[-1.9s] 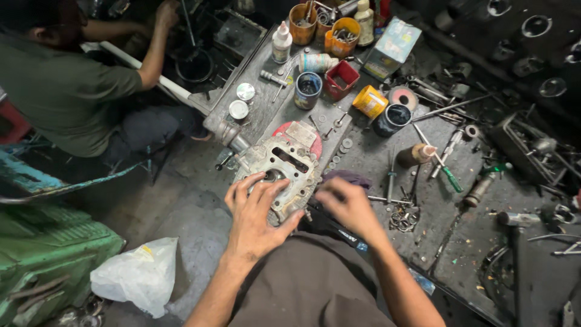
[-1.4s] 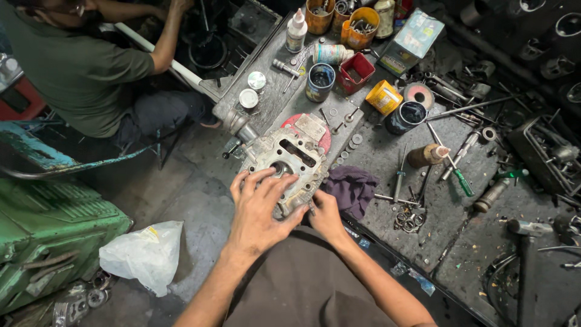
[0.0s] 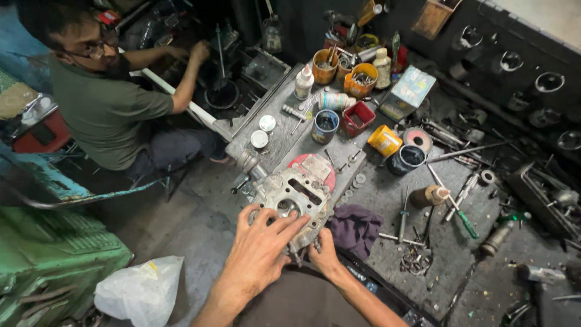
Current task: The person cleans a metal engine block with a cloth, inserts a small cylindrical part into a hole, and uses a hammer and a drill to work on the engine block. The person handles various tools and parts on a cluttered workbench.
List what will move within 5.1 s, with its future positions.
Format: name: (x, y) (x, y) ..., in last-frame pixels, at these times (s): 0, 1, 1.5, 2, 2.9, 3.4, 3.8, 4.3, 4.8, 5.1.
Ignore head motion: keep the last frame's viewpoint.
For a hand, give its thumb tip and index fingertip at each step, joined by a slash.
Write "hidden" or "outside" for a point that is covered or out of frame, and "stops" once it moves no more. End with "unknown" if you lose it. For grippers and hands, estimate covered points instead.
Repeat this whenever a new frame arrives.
left hand: (287, 263)/(306, 217) (285, 259)/(305, 227) (282, 252)/(311, 226) (281, 254)/(305, 225) (286, 273)/(304, 234) (284, 257)/(308, 228) (287, 251)/(308, 230) (285, 250)/(308, 229) (287, 267)/(299, 234) (288, 265)/(300, 229)
right hand: (311, 237)/(303, 230) (314, 236)/(310, 227) (312, 239)/(308, 229) (315, 235)/(310, 227) (318, 233)/(313, 225) (316, 230)/(311, 225) (317, 229)/(313, 224) (318, 227)/(313, 217) (322, 238)/(316, 231) (319, 236)/(313, 230)

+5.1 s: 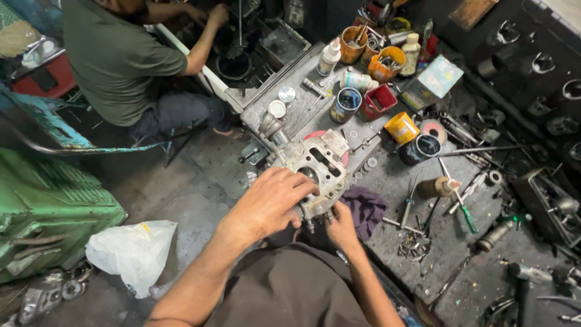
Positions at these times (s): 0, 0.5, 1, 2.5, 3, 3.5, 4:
left hand: (299, 223)/(316, 189) (319, 242)/(321, 225) (329, 191)/(337, 179) (237, 205)/(239, 209) (288, 111)/(282, 86) (305, 114)/(301, 94) (220, 114)/(248, 109)
right hand: (322, 209)/(317, 203) (336, 198)/(335, 192) (324, 206)/(342, 189) (325, 216)/(323, 207) (325, 212)/(323, 209) (333, 211)/(329, 210) (328, 203)/(326, 195)

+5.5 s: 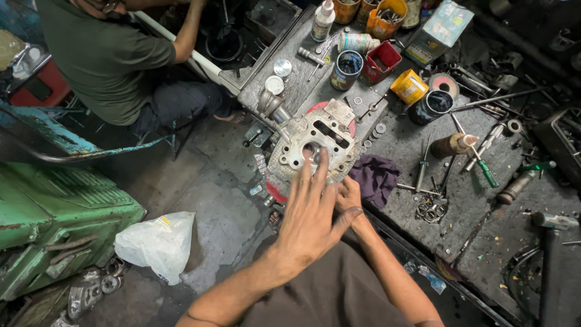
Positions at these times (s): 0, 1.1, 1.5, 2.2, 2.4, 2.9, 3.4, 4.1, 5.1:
left hand: (358, 213)/(339, 180) (333, 191)/(338, 174) (330, 184)/(338, 175) (328, 181)/(339, 173) (329, 180)/(338, 171) (329, 168)/(343, 161) (317, 188)/(326, 179) (304, 185)/(316, 176) (326, 188)/(341, 183)
right hand: (328, 187)/(327, 174) (338, 156)/(372, 139) (340, 153)/(377, 134) (328, 174)/(356, 149) (338, 161)/(371, 142) (327, 179)/(354, 159) (334, 179)/(356, 161) (330, 186)/(355, 170) (326, 196)/(356, 173)

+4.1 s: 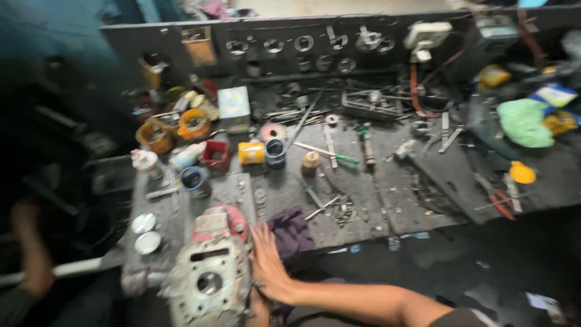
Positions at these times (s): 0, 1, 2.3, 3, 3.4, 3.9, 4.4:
grey electric drill: (484, 125) (484, 125) (484, 125) (484, 125) (484, 125) (482, 109) (524, 96)
left hand: (239, 272)/(244, 254) (253, 259)/(263, 242) outside/(275, 318) (299, 286)/(308, 282) (377, 236)/(377, 233) (396, 215)/(392, 213) (380, 190)/(379, 186)
right hand: (249, 257)/(254, 228) (251, 268)/(257, 229) (280, 264)/(281, 265) (325, 260)/(321, 260) (434, 201)/(426, 196) (475, 133)/(499, 109) (531, 131)/(531, 105)

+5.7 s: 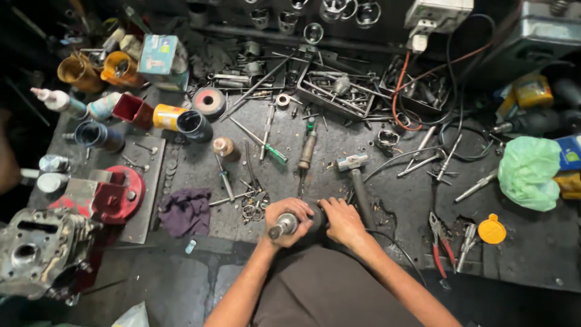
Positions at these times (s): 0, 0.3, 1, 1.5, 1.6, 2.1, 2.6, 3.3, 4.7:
grey electric drill: (301, 223) (300, 223) (289, 216) (287, 214) (293, 206) (303, 174) (303, 187) (303, 184) (288, 198)
small metal chuck key: hidden hidden (310, 109) (351, 167) (365, 190) (324, 178) (306, 164) (313, 160) (302, 189)
left hand: (309, 220)/(300, 219) (309, 222)/(299, 219) (307, 216)/(297, 211) (298, 224)/(291, 216) (303, 215)/(298, 207) (300, 180)/(303, 155) (299, 186)/(297, 157) (296, 183)/(294, 159) (297, 201)/(295, 172)
right hand: (331, 227)/(322, 202) (330, 226)/(320, 201) (304, 113)/(310, 109) (357, 171)/(363, 164) (360, 192)/(366, 188) (330, 182)/(337, 164) (308, 166)/(303, 144) (314, 159)/(312, 136) (303, 190)/(306, 198)

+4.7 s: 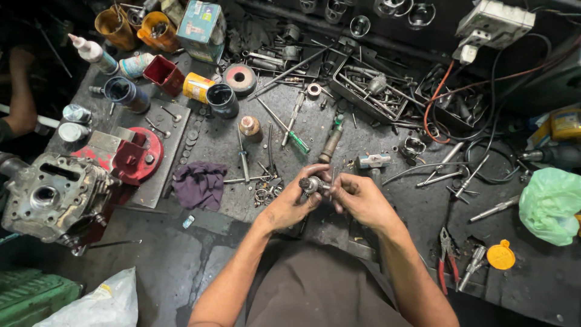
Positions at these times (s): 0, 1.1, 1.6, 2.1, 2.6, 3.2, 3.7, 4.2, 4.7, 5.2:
grey electric drill: (314, 193) (323, 198) (326, 194) (333, 185) stops
small metal chuck key: (329, 186) (331, 182) (343, 173) (349, 160) (348, 161) (351, 161) (354, 157) (354, 154) (353, 153) (352, 146)
long steel reamer rod: (294, 116) (292, 127) (427, 88) (430, 215) (369, 208) (424, 260) (453, 298) (485, 306) (453, 293) (433, 265)
left hand: (322, 197)/(326, 168) (335, 191)/(337, 188) (337, 184)/(343, 178) (347, 161)/(351, 162) (345, 159)/(351, 161) (345, 159)/(353, 160) (348, 158)/(355, 159) (348, 153)/(354, 155) stops
right hand: (329, 188)/(330, 196) (289, 111)/(304, 109) (442, 91)/(434, 74) (427, 223)/(444, 191) (365, 208)/(366, 193) (405, 240)/(407, 231) (423, 276)/(417, 257) (428, 263)/(426, 244) (417, 241)/(421, 241) (403, 238)/(409, 232)

